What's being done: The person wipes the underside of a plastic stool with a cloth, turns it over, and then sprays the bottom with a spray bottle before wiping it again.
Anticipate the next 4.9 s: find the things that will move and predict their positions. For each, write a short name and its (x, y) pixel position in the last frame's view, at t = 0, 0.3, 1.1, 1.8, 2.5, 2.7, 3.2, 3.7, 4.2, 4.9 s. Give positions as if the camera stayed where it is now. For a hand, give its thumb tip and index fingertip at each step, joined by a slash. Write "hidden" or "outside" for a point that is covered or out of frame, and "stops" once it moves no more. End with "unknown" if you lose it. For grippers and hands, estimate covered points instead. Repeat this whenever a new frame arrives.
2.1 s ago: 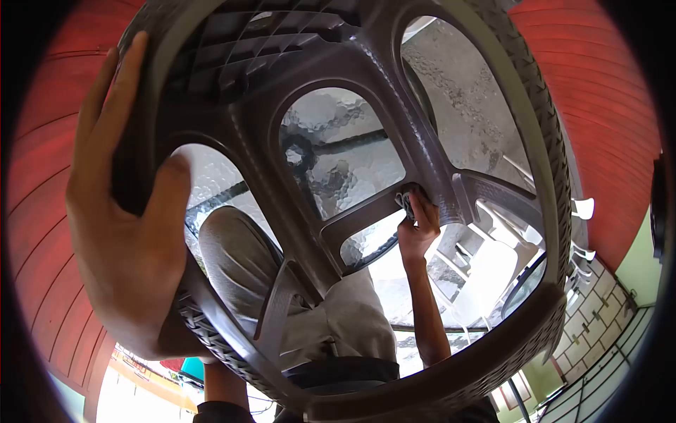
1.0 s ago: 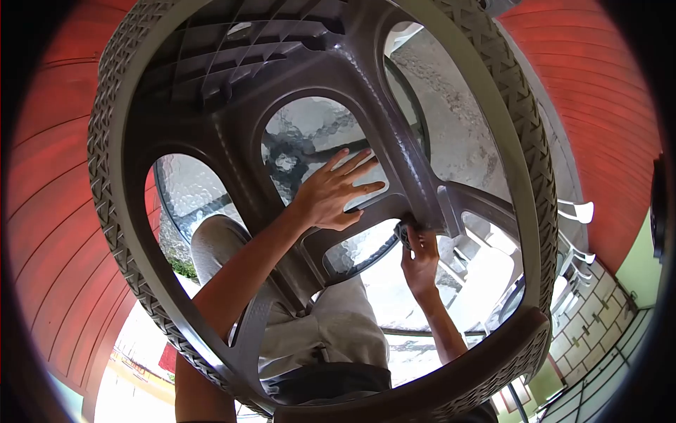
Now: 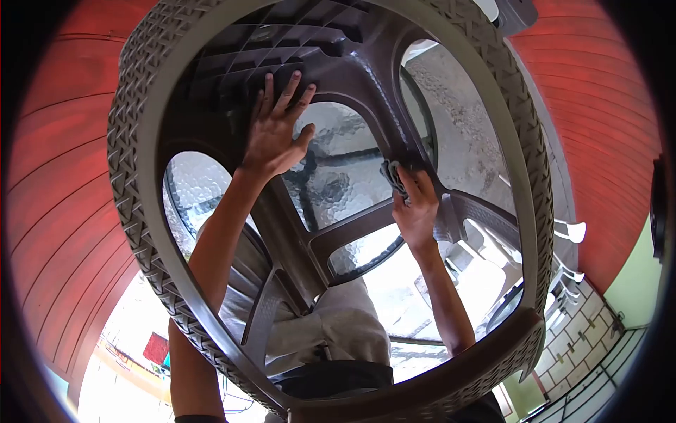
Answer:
brown woven-pattern plastic stool: (331, 196) (332, 192) (325, 202) (326, 205) (331, 204) (329, 204) (337, 213) (358, 207) (416, 196) (366, 191)
dark gray cloth: (395, 174) (362, 120) (281, 176) (376, 204) (310, 243) (306, 257) (400, 214) (437, 210) (428, 187) (413, 153)
left hand: (312, 125)/(315, 86) (307, 129)/(315, 83) (295, 116)/(306, 88) (303, 129)/(313, 87) (308, 129)/(314, 87) (305, 126)/(309, 88) (135, 332)/(121, 236) (222, 304)/(127, 183) (274, 204)/(246, 117) (280, 171)/(264, 132)
right hand: (402, 190)/(399, 166) (374, 140)/(362, 112) (293, 192)/(274, 177) (385, 220)/(374, 208) (323, 255)/(312, 237) (317, 260)/(303, 246) (407, 226)/(404, 206) (442, 217)/(445, 199) (390, 210)/(394, 185) (415, 174)/(414, 150)

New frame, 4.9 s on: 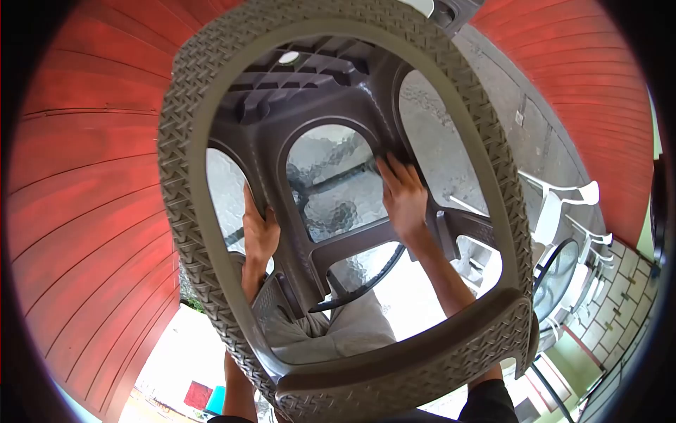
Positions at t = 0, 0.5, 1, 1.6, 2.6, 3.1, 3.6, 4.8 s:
brown woven-pattern plastic stool: (346, 206) (336, 200) (343, 201) (335, 200) (336, 194) (337, 191) (342, 180) (325, 174)
dark gray cloth: (381, 162) (376, 162) (382, 184) (379, 153) (404, 243) (415, 262) (353, 112) (287, 118)
left hand: (270, 204)/(251, 174) (266, 202)/(251, 170) (305, 156)/(305, 116) (316, 162)/(301, 119) (317, 163)/(300, 118) (313, 158)/(300, 118) (302, 145)/(299, 124) (230, 128)/(226, 125)
right hand: (390, 180)/(381, 159) (392, 178)/(379, 158) (396, 201)/(385, 178) (395, 177)/(384, 146) (416, 265)/(404, 241) (426, 277)/(420, 258) (364, 129)/(360, 103) (301, 137)/(290, 106)

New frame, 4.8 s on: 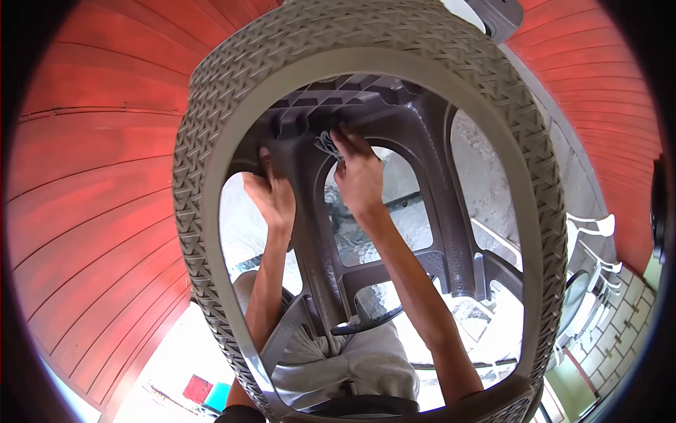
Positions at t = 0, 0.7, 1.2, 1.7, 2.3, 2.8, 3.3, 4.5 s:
brown woven-pattern plastic stool: (370, 209) (373, 227) (375, 230) (374, 240) (378, 243) (378, 244) stops
dark gray cloth: (330, 142) (313, 230) (329, 293) (317, 260) (424, 268) (342, 292) (354, 290) (431, 290)
left hand: (266, 149)/(261, 143) (271, 147)/(264, 144) (284, 152)/(281, 150) (289, 147)/(286, 145) (289, 145)/(285, 143) (290, 146)/(285, 139) (289, 146)/(288, 140) (294, 143)/(294, 137)
right hand: (343, 163)/(334, 130) (331, 250)/(313, 229) (347, 306)/(328, 292) (330, 273)/(314, 248) (426, 285)/(431, 263) (350, 311)/(345, 290) (366, 299)/(357, 278) (431, 296)/(435, 283)

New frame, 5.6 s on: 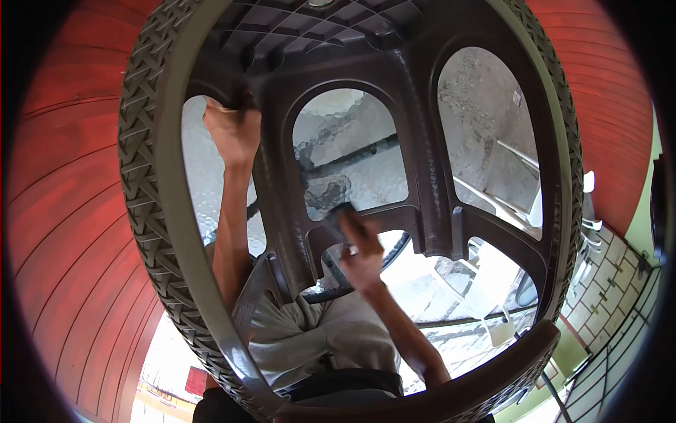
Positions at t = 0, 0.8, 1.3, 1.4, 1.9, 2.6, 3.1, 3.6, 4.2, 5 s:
brown woven-pattern plastic stool: (352, 190) (352, 191) (354, 188) (356, 187) (359, 195) (378, 235) (357, 246) (331, 218) (328, 198) (325, 193)
dark gray cloth: (338, 220) (291, 206) (361, 88) (389, 108) (410, 234) (399, 249) (394, 218) (389, 186) (353, 95) (324, 83)
left hand: (245, 92)/(241, 84) (248, 92)/(242, 86) (247, 91)/(249, 86) (246, 90)/(245, 85) (252, 106)/(247, 89) (254, 344)/(117, 196) (218, 353)/(134, 244) (264, 246)/(237, 212) (236, 184)/(236, 174) (239, 180)/(236, 169)
right hand: (354, 242)/(347, 214) (305, 228)/(291, 196) (365, 101)/(366, 81) (390, 116)/(392, 99) (409, 242)/(412, 224) (400, 257)/(404, 237) (394, 245)/(401, 219) (391, 205)/(397, 183) (364, 123)/(358, 93) (343, 100)/(327, 74)

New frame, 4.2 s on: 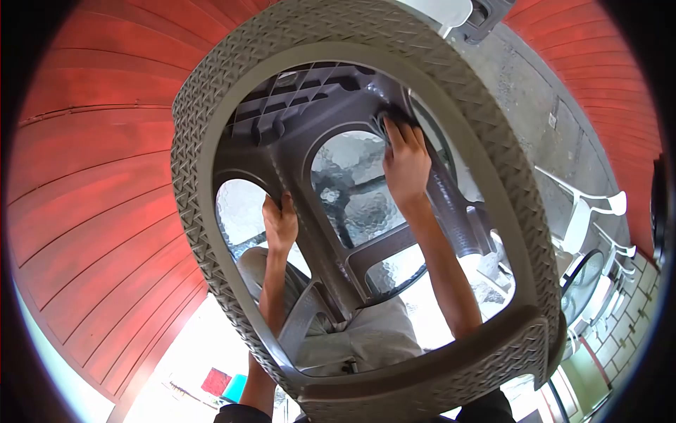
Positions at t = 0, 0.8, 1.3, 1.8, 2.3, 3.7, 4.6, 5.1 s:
brown woven-pattern plastic stool: (364, 211) (361, 206) (359, 207) (358, 210) (354, 204) (351, 206) (364, 227) (351, 219)
dark gray cloth: (387, 123) (362, 111) (332, 129) (291, 183) (297, 202) (299, 204) (317, 229) (359, 320)
left hand: (286, 193)/(286, 185) (288, 190)/(287, 181) (271, 163)/(267, 164) (270, 167)/(270, 165) (185, 242)/(189, 233) (215, 266)/(222, 240) (274, 179)/(267, 166) (271, 182)/(256, 171)
right hand: (396, 147)/(390, 120) (378, 127)/(364, 104) (346, 144)/(336, 124) (305, 202)/(291, 183) (310, 214)/(296, 199) (311, 216)/(296, 200) (325, 247)/(315, 234) (380, 325)/(358, 314)

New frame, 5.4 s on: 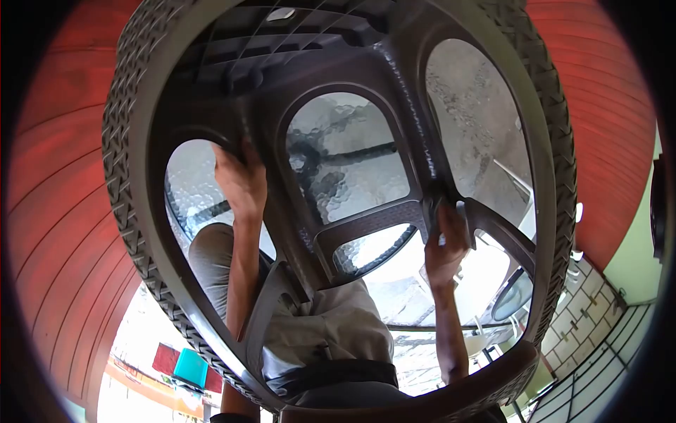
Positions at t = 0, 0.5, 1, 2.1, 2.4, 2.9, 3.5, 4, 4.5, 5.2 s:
brown woven-pattern plastic stool: (341, 190) (345, 189) (349, 190) (347, 179) (347, 182) (348, 186) (347, 189) (350, 190) (349, 196) (351, 202)
dark gray cloth: (436, 206) (420, 197) (421, 225) (283, 101) (299, 99) (312, 229) (325, 99) (403, 153) (396, 224) (340, 249)
left hand: (246, 140)/(227, 125) (254, 142)/(234, 122) (253, 144)/(233, 118) (251, 141)/(231, 116) (254, 140)/(236, 113) (253, 141)/(237, 112) (257, 139)/(243, 114) stops
right hand: (443, 226)/(439, 204) (423, 219)/(419, 198) (426, 240)/(423, 223) (303, 131)/(289, 98) (314, 133)/(298, 104) (327, 249)/(310, 235) (335, 128)/(331, 106) (408, 164)/(411, 152) (397, 231)/(398, 216) (348, 255)/(349, 239)

